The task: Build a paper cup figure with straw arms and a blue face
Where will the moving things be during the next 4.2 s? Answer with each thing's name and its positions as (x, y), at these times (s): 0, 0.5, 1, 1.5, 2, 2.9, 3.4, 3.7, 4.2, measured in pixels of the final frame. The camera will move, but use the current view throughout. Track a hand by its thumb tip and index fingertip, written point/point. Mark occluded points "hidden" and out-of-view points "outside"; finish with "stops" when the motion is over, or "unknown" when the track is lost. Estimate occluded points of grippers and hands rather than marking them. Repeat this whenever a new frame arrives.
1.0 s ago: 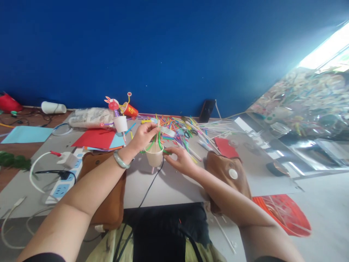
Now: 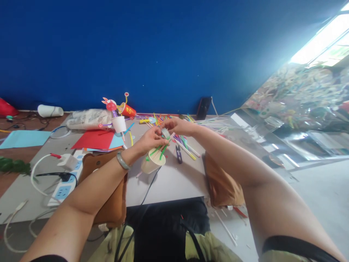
roll of clear tape: (166, 134) (165, 129) (162, 128) (160, 127) (157, 131) (173, 138) hidden hidden hidden
left hand: (171, 141)/(159, 133) (167, 133)/(159, 131) (168, 137)/(164, 135) (172, 141)/(162, 139) (169, 139)/(164, 136) (167, 136)/(166, 132) (167, 135)/(166, 135) (167, 132)/(164, 134) (164, 129)/(163, 130)
right hand: (168, 136)/(160, 133) (168, 131)/(166, 130) (166, 135)/(167, 134) (161, 127)/(159, 126) (159, 128)/(152, 127) (169, 138)/(164, 135) (172, 139)/(164, 139) (170, 139)/(165, 138) (171, 137)/(167, 137)

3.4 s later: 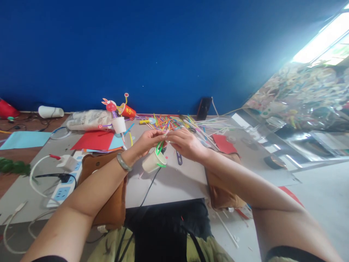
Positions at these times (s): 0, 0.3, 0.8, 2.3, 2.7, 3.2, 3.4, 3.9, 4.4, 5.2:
dark thread snips: (179, 158) (179, 158) (179, 158) (177, 151) (170, 142) (164, 143) (162, 140) (162, 141) (171, 147) (180, 161)
left hand: (167, 135)/(166, 135) (166, 133)/(164, 135) (163, 130)/(163, 131) (159, 134)/(155, 134) (159, 133)/(155, 133) (158, 134)/(155, 134) (158, 134)/(155, 134) (160, 135)/(156, 134) (162, 136)/(158, 136) (159, 130)/(158, 130)
right hand: (171, 139)/(164, 139) (170, 140)/(164, 139) (171, 137)/(167, 138) (183, 156)/(180, 152) (170, 143)/(173, 145) (163, 146)/(167, 145) (161, 144)/(166, 145) (160, 143)/(165, 144) (171, 147)/(175, 146) (156, 134)/(156, 137)

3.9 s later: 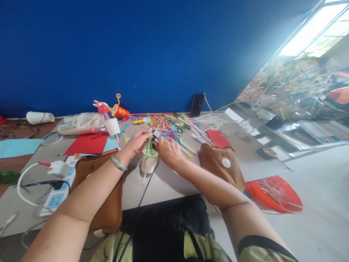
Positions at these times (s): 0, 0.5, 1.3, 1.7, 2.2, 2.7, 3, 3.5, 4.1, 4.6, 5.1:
white paper cup with green and pink straws: (149, 161) (149, 163) (151, 158) (153, 158) (155, 158) (158, 142) (158, 141) (157, 143) (157, 145) (157, 143) (155, 155)
roll of clear tape: (156, 134) hidden hidden hidden hidden (172, 148) stops
dark thread snips: (155, 140) (166, 145) (175, 159) stops
left hand: (154, 134)/(149, 134) (156, 135)/(152, 136) (152, 129)/(151, 129) (153, 131)/(151, 132) (154, 130)/(153, 133) (155, 138)/(156, 125) (163, 143)/(160, 132) (163, 139)/(163, 134) (163, 141)/(163, 134) (154, 131)/(158, 131) (158, 144)/(160, 139)
right hand: (155, 142)/(160, 143) (166, 145)/(170, 144) (149, 134)/(150, 136) (150, 135)/(151, 138) (150, 135)/(153, 138) (163, 121)/(165, 127) (161, 124)/(165, 125) (159, 130)/(162, 129) (156, 133)/(158, 132) (156, 130)/(157, 128) (151, 136)/(157, 139)

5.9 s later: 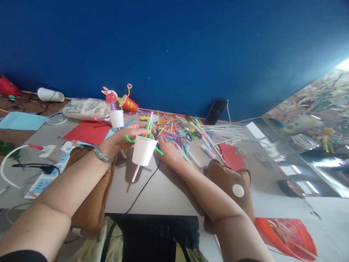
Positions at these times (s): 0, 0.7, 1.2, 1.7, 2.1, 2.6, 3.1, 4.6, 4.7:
white paper cup with green and pink straws: (143, 150) (145, 157) (144, 157) (144, 157) (144, 158) (143, 158) (143, 156) (124, 136) (123, 135)
black hot glue gun: (158, 145) (175, 123) (167, 127) (166, 127) (166, 127) (166, 127) (166, 128) (155, 149) (152, 152)
left hand: (153, 130)/(158, 131) (157, 128)/(153, 134) (158, 130)/(157, 135) (158, 130)/(157, 136) (157, 130)/(157, 136) (158, 131)/(156, 136) (158, 131)/(151, 138) (123, 101)/(131, 101) (122, 101)/(130, 100)
right hand: (156, 149)/(156, 139) (172, 130)/(172, 133) (168, 133)/(176, 147) (167, 133)/(174, 146) (167, 134)/(175, 147) (167, 133)/(175, 145) (167, 133)/(175, 145) (159, 156)/(161, 148) (156, 159)/(159, 151)

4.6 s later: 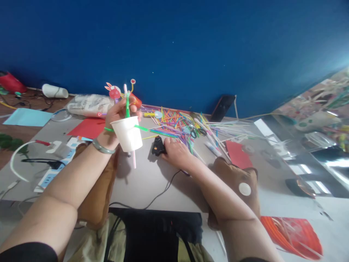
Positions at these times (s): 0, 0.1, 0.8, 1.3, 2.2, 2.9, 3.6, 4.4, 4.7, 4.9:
white paper cup with green and pink straws: (128, 133) (127, 132) (130, 136) (142, 142) (147, 145) (146, 142) (146, 143) (149, 148) stops
black hot glue gun: (159, 146) (157, 149) (159, 153) (158, 158) stops
blue paper face with red horns: (158, 114) (158, 114) (158, 114) (158, 114) hidden hidden hidden (174, 114) (162, 109) (161, 108)
left hand: (127, 97)/(134, 97) (125, 96)/(134, 96) (131, 100)/(136, 100) (148, 114)/(151, 117) (154, 117)/(155, 122) (152, 115)/(154, 119) (152, 114)/(155, 118) (159, 122)/(157, 128) (160, 124)/(158, 129) (162, 125)/(161, 130)
right hand: (163, 153)/(165, 145) (160, 156)/(163, 148) (154, 161)/(160, 152) (166, 124)/(168, 127) (158, 112)/(161, 117) (162, 117)/(161, 114) (155, 115)/(156, 118) (173, 113)/(175, 121) (164, 106)/(168, 112) (162, 105)/(169, 113)

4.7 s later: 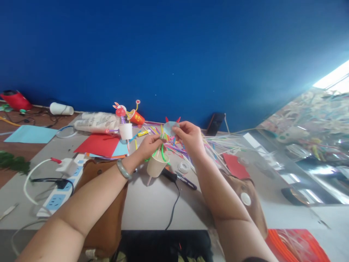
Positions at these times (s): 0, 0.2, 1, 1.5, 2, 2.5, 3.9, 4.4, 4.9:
white paper cup with green and pink straws: (156, 164) (157, 165) (158, 166) (159, 167) (159, 169) (158, 170) (162, 174) (161, 173) (162, 167)
blue paper face with red horns: (171, 128) (170, 126) (170, 129) (170, 129) (170, 130) (170, 131) (177, 134) (177, 134) (173, 128)
left hand: (167, 140)/(164, 145) (169, 141)/(167, 145) (169, 140)/(165, 147) (167, 136)/(166, 147) (166, 136)/(165, 150) (165, 136)/(163, 150) (169, 142)/(167, 154) (173, 147)/(169, 152) (170, 141)/(169, 145)
right hand: (172, 125)/(175, 130) (170, 124)/(175, 130) (169, 127)/(172, 133) (167, 127)/(172, 134) (167, 129)/(172, 135) (166, 131)/(172, 134) (168, 137)/(168, 141) (169, 136)/(167, 137) (170, 133)/(169, 133)

